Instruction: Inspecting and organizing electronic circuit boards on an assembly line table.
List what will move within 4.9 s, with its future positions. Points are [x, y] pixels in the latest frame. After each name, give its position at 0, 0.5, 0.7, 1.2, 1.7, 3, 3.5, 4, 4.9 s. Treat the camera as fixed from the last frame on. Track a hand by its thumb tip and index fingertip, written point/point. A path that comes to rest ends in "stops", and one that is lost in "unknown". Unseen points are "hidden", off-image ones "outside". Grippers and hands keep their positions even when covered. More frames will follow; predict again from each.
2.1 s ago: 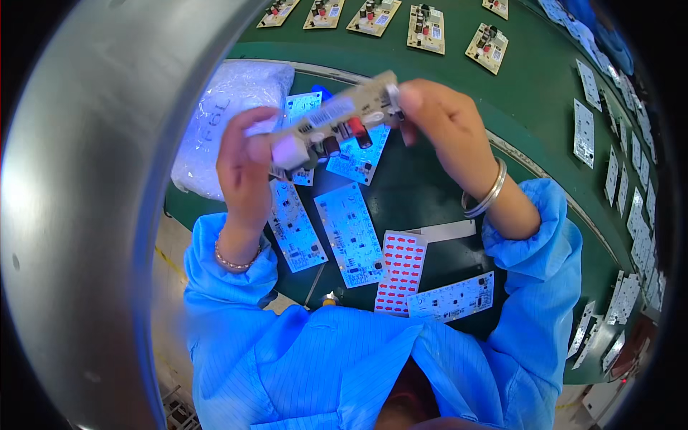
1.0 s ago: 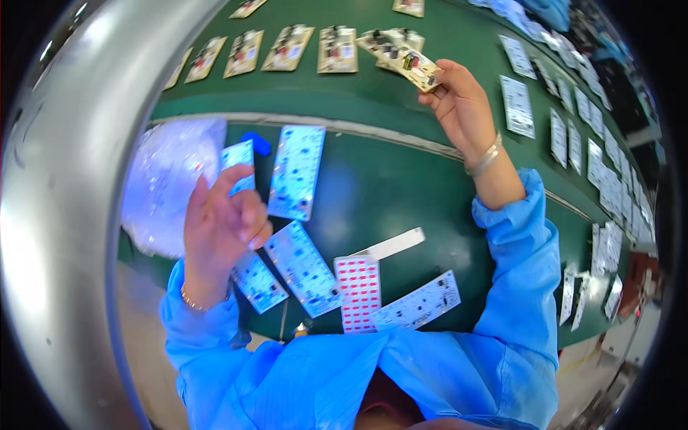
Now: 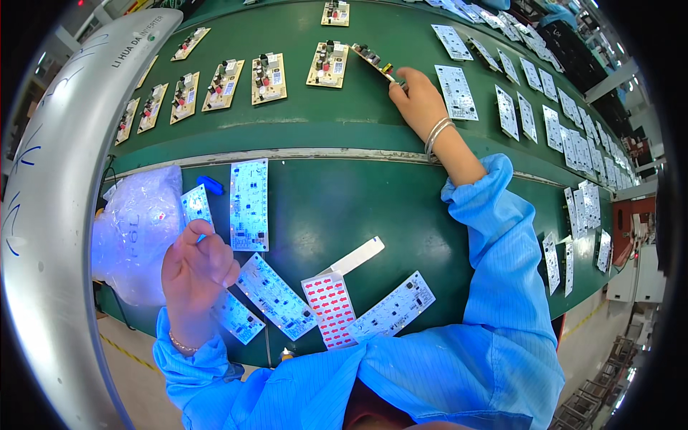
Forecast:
beige circuit board with white underside: [451, 42] [451, 42] [451, 42] [429, 21] [211, 226] [214, 224] [222, 241] [225, 240] [239, 238]
left hand: [177, 236]/[207, 223] [180, 235]/[209, 223] [176, 238]/[205, 226] [183, 237]/[210, 227] [225, 244]/[162, 201] [227, 258]/[149, 212] [175, 226]/[236, 232] [183, 218]/[235, 233] [187, 220]/[249, 230]
right hand: [392, 90]/[402, 69] [368, 89]/[386, 79] [372, 60]/[397, 48] [440, 34]/[456, 17] [289, 199]/[236, 170] [284, 191]/[251, 134] [268, 172]/[264, 185] [276, 159]/[261, 172] [280, 167]/[261, 174]

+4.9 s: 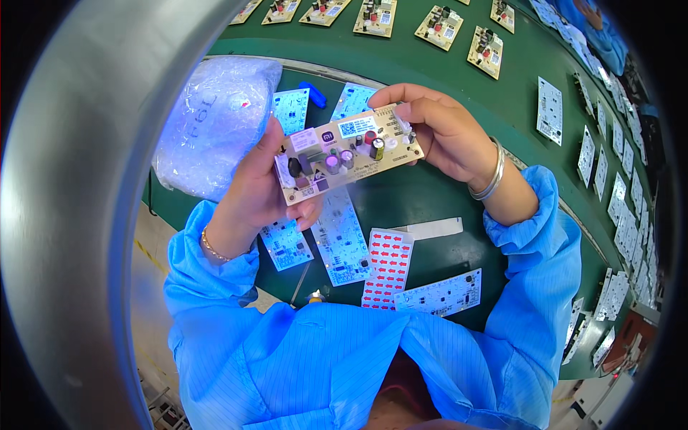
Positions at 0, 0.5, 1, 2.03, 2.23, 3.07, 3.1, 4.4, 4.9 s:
beige circuit board with white underside: [348, 153] [352, 155] [351, 148] [552, 48] [545, 42] stops
beige circuit board with white underside: [549, 110] [549, 110] [549, 110] [549, 110] [549, 110] [359, 112] [359, 113] [358, 122] [365, 124]
left hand: [268, 120]/[338, 155] [263, 122]/[345, 147] [269, 137]/[337, 135] [278, 139]/[325, 157] [287, 141]/[324, 159] [325, 155]/[286, 76] [322, 152]/[283, 74] [325, 172]/[244, 93] [326, 172]/[283, 92]
right hand: [401, 104]/[372, 103] [403, 112]/[376, 110] [405, 108]/[381, 92] [549, 61]/[549, 60] [539, 74]/[559, 69] [383, 133]/[364, 109] [384, 134]/[366, 111] [401, 148]/[428, 88] [408, 150]/[436, 87]

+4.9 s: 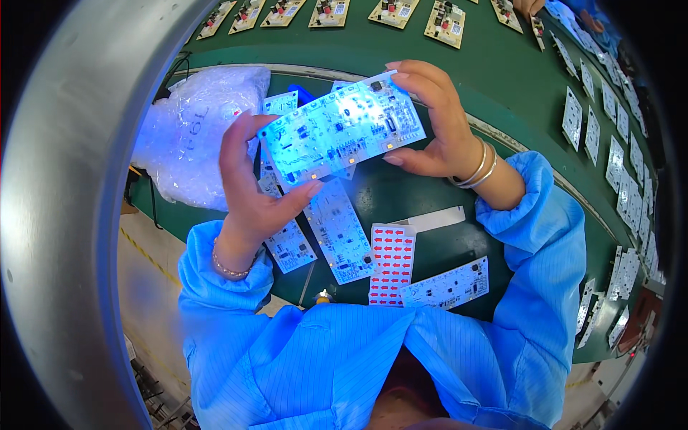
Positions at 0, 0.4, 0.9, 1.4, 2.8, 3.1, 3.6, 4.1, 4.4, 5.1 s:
beige circuit board with white underside: [342, 130] [332, 127] [335, 127] [350, 161] [480, 45] stops
beige circuit board with white underside: [572, 116] [572, 116] [572, 116] [572, 116] [561, 104] [493, 60] [336, 132] [330, 138] [330, 131] [337, 129]
left hand: [312, 182]/[256, 113] [252, 117]/[316, 132] [259, 114]/[322, 129] [264, 118]/[343, 143] [250, 128]/[295, 153] [288, 151]/[287, 120] [319, 172]/[238, 93] [311, 191]/[204, 109] [309, 191]/[194, 110] [313, 195]/[198, 114]
right hand: [388, 147]/[398, 79] [403, 98]/[382, 96] [401, 99]/[387, 97] [390, 86]/[366, 87] [545, 112]/[564, 109] [501, 91]/[505, 54] [397, 146]/[346, 119] [387, 153]/[384, 73] [386, 153]/[391, 71] [391, 156]/[404, 69]

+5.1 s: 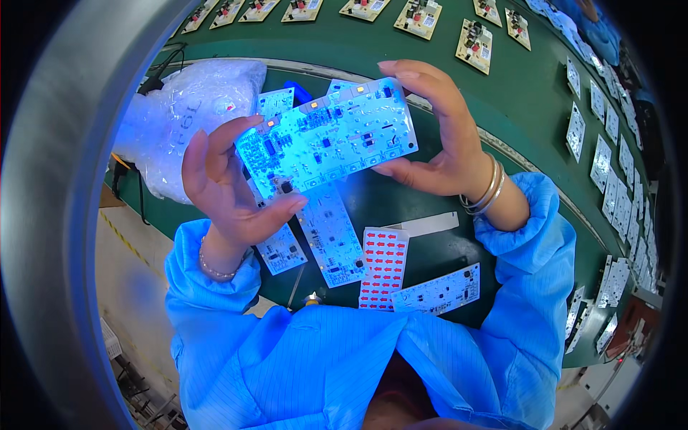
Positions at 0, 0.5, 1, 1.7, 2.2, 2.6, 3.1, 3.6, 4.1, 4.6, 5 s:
beige circuit board with white underside: [327, 139] [316, 143] [323, 141] [354, 146] [310, 164] [320, 138] [341, 129] [343, 125] [340, 125] [350, 125] [509, 63]
left hand: [304, 202]/[185, 125] [303, 199]/[206, 133] [327, 206]/[239, 110] [274, 124]/[328, 149] [266, 118]/[307, 137] [270, 118]/[300, 145] [268, 116]/[311, 133] [254, 115]/[319, 132] [244, 117]/[326, 130] [252, 108]/[321, 123] [247, 116]/[293, 147]
right hand: [382, 161]/[397, 75] [389, 156]/[397, 78] [390, 160]/[391, 80] [409, 80]/[360, 108] [415, 174]/[335, 126] [440, 115]/[358, 106] [426, 92]/[368, 107] [429, 94]/[374, 101] [421, 95]/[367, 86] [431, 123]/[383, 91] [528, 102]/[533, 76]

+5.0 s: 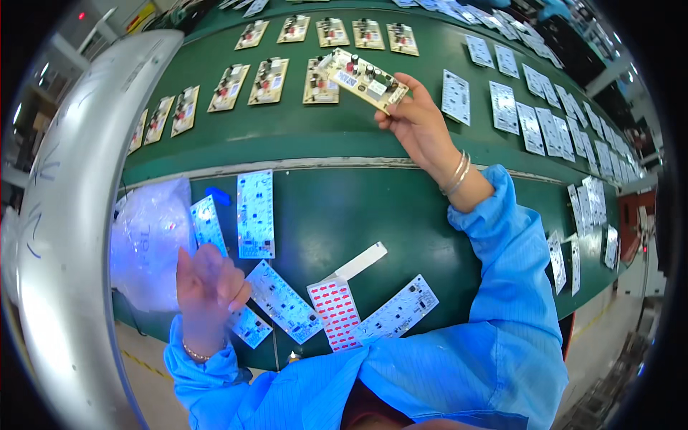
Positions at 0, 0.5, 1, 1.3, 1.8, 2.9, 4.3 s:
beige circuit board with white underside: [363, 81] [390, 77] [378, 81] [372, 84] [348, 69] [373, 67] [375, 65]
beige circuit board with white underside: [456, 97] [456, 97] [456, 97] [456, 97] [456, 97] [456, 97] [348, 131]
left hand: [180, 247]/[216, 259] [187, 245]/[214, 256] [197, 246]/[221, 253] [192, 252]/[218, 256] [179, 253]/[209, 258] [192, 246]/[219, 251] [269, 253]/[234, 210]
right hand: [394, 105]/[393, 75] [400, 97]/[411, 78] [389, 99]/[387, 85] [384, 97]/[387, 87] [357, 91]/[357, 67] [387, 88]/[390, 62] [371, 154]/[357, 138]

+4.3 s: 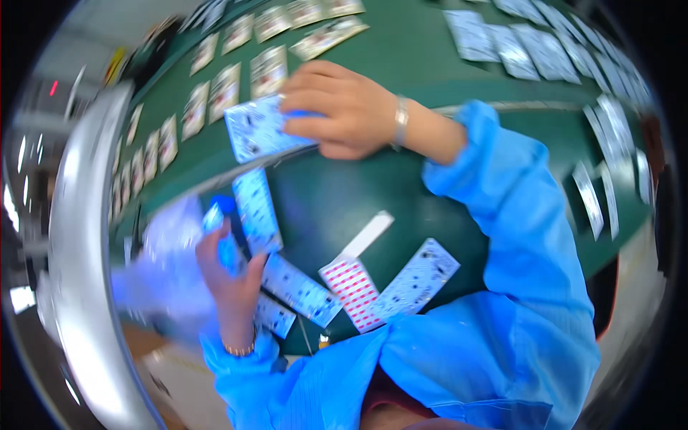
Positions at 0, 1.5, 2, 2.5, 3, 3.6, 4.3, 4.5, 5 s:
beige circuit board with white underside: [277, 125] [253, 229] [257, 230] [265, 232] [264, 232] [264, 237] [268, 218] [250, 211] [256, 215]
left hand: [260, 254]/[216, 227] [260, 270]/[183, 243] [255, 272]/[201, 240] [204, 245]/[265, 233] [206, 242]/[266, 238] [196, 255]/[270, 261] [195, 250]/[253, 217] [198, 259]/[235, 212] [216, 274]/[223, 219]
right hand: [320, 132]/[295, 124] [299, 219]/[256, 160] [299, 213]/[257, 161] [299, 203]/[261, 175] [299, 211]/[275, 188] [295, 213]/[272, 190] [294, 187]/[274, 170] [285, 171]/[279, 176] [285, 178]/[272, 169]

